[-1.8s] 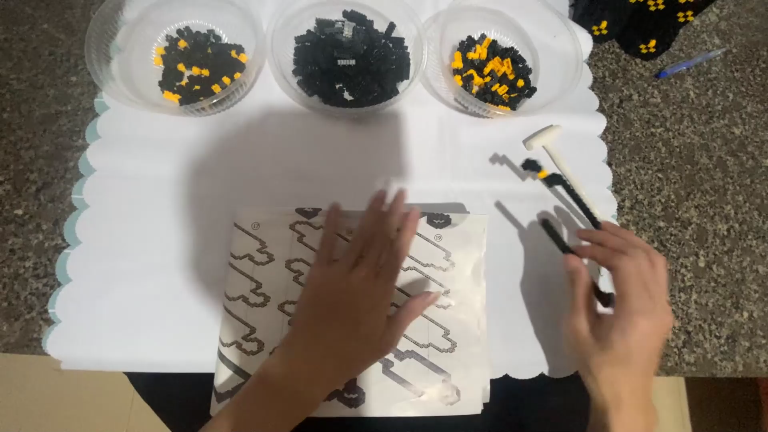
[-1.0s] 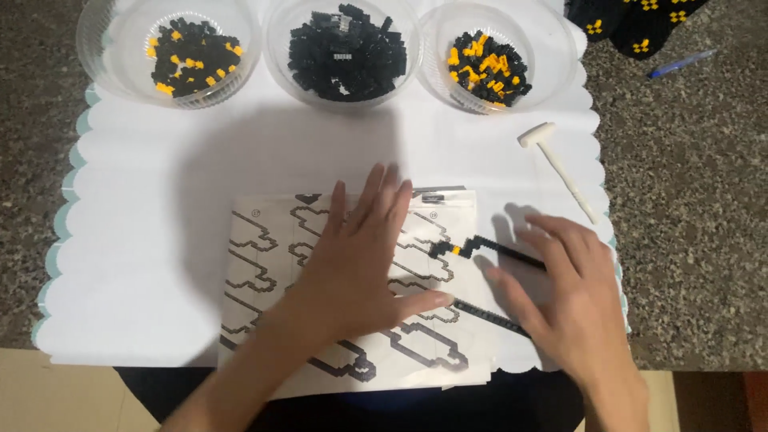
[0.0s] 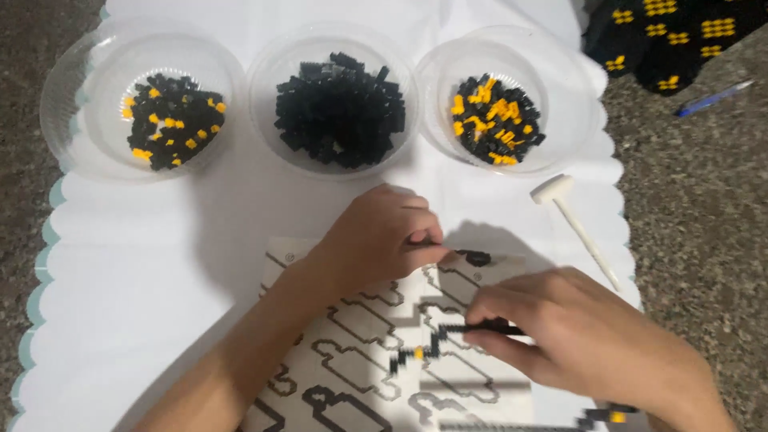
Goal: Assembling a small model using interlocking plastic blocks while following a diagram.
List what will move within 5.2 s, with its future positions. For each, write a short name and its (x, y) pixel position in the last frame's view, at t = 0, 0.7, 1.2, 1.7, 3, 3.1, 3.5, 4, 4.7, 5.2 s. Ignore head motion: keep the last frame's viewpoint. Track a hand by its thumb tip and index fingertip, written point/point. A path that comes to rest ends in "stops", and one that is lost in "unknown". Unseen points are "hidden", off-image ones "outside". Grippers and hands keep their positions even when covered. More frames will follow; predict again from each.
folded paper instruction sheet: (390, 354) (392, 332) (391, 344) (395, 352) (401, 319) (399, 325) (398, 329) (409, 319) (415, 328) (418, 323)
black and yellow block outline assembly: (516, 354) (519, 358) (516, 363) (521, 362) (539, 372) (552, 371) (513, 368) (501, 339) (508, 335) (510, 347)
left hand: (447, 252)/(424, 251) (460, 252)/(421, 249) (454, 241)/(418, 252) (454, 242)/(425, 247) (439, 360)/(446, 293) (426, 376)/(443, 299) (412, 394)/(442, 268) (435, 359)/(440, 279) (431, 307)/(430, 291) (432, 279)/(434, 280)
right hand: (465, 343)/(478, 335) (483, 345)/(503, 331) (484, 354)/(504, 338) (487, 350)/(499, 340) (516, 370)/(535, 364) (528, 367)/(547, 351) (497, 365)/(515, 363) (476, 336)/(486, 326) (477, 320)/(528, 320) (481, 353)/(524, 331)

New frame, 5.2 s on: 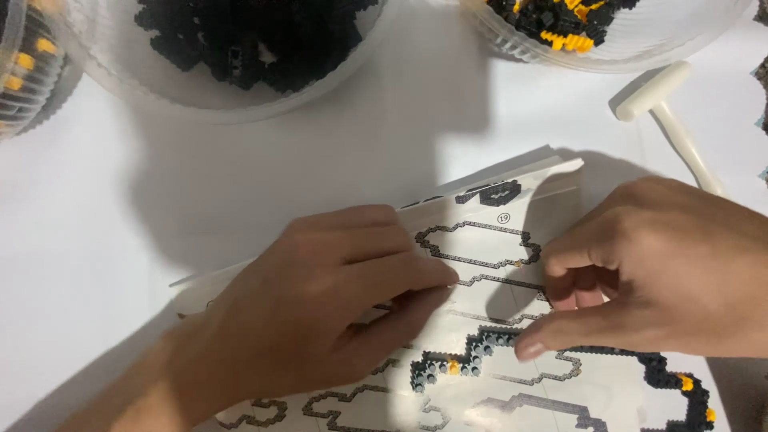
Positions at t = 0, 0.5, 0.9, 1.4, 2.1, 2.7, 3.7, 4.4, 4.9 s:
folded paper instruction sheet: (426, 336) (425, 327) (426, 326) (430, 330) (430, 332) (432, 330) (427, 344) (421, 349) (426, 355)
left hand: (446, 292)/(449, 289) (426, 226)/(395, 207) (432, 229)/(405, 208) (435, 232)/(404, 211) (436, 233)/(408, 210) (450, 266)/(419, 207) (432, 258)/(421, 265) (422, 256)/(454, 244) (444, 311)/(438, 241)
right hand: (523, 356)/(591, 321) (528, 309)/(613, 302) (531, 311)/(617, 303) (537, 341)/(589, 323) (520, 365)/(604, 317) (519, 343)/(602, 318) (522, 312)/(614, 302) (518, 314)/(610, 302) (523, 320)/(603, 306)

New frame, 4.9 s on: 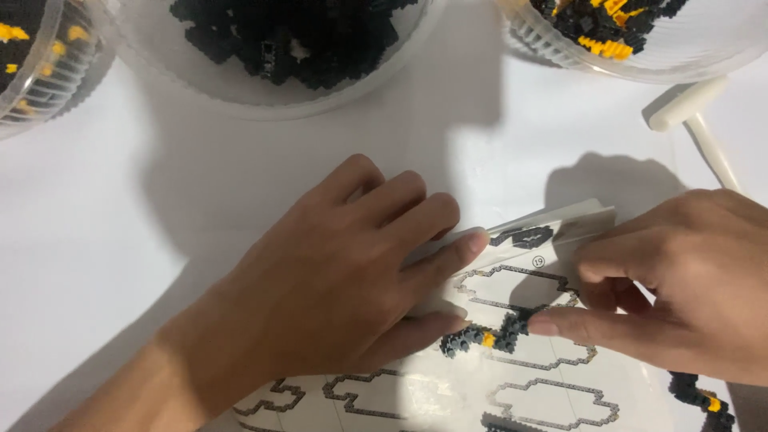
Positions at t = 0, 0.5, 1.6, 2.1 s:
black and yellow block outline assembly: (588, 354) (586, 352) (584, 360) (563, 329)
left hand: (467, 314)/(465, 243) (456, 269)/(469, 244) (441, 268)/(476, 245) (443, 269)/(480, 247)
right hand: (542, 326)/(624, 316) (539, 336)/(628, 314) (515, 328)/(624, 323) (489, 264)/(620, 314)

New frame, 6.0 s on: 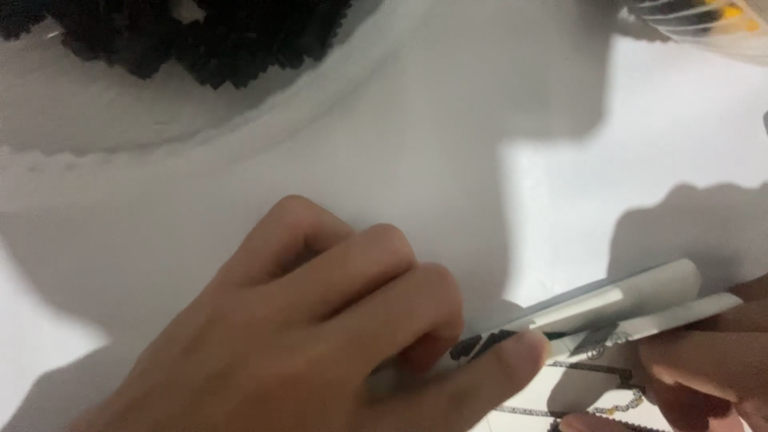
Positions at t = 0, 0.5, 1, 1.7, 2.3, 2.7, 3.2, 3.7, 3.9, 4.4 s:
folded paper instruction sheet: (564, 390) outside outside outside outside outside outside outside stops
left hand: (456, 343)/(423, 325) (459, 358)/(422, 374) outside outside outside outside outside outside outside outside

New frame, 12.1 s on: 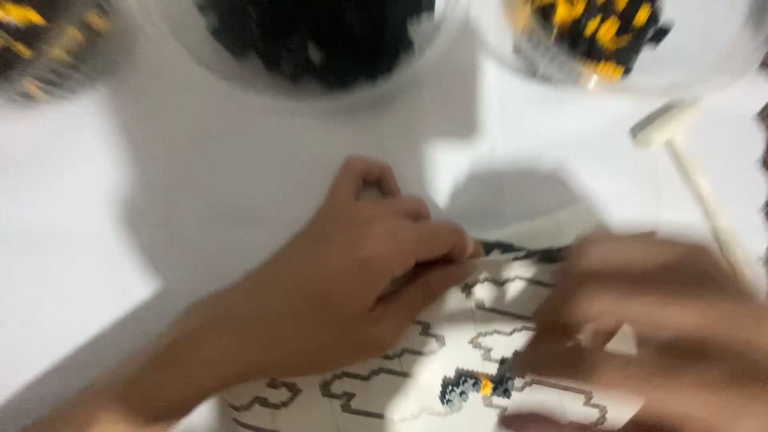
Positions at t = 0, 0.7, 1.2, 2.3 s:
folded paper instruction sheet: (438, 354) (472, 395) outside (460, 418)
left hand: (471, 270)/(458, 293) (516, 326)/(511, 320) (520, 352)/(520, 362) (492, 288)/(510, 245)
right hand: (519, 422)/(518, 394) outside outside (527, 326)/(522, 254)

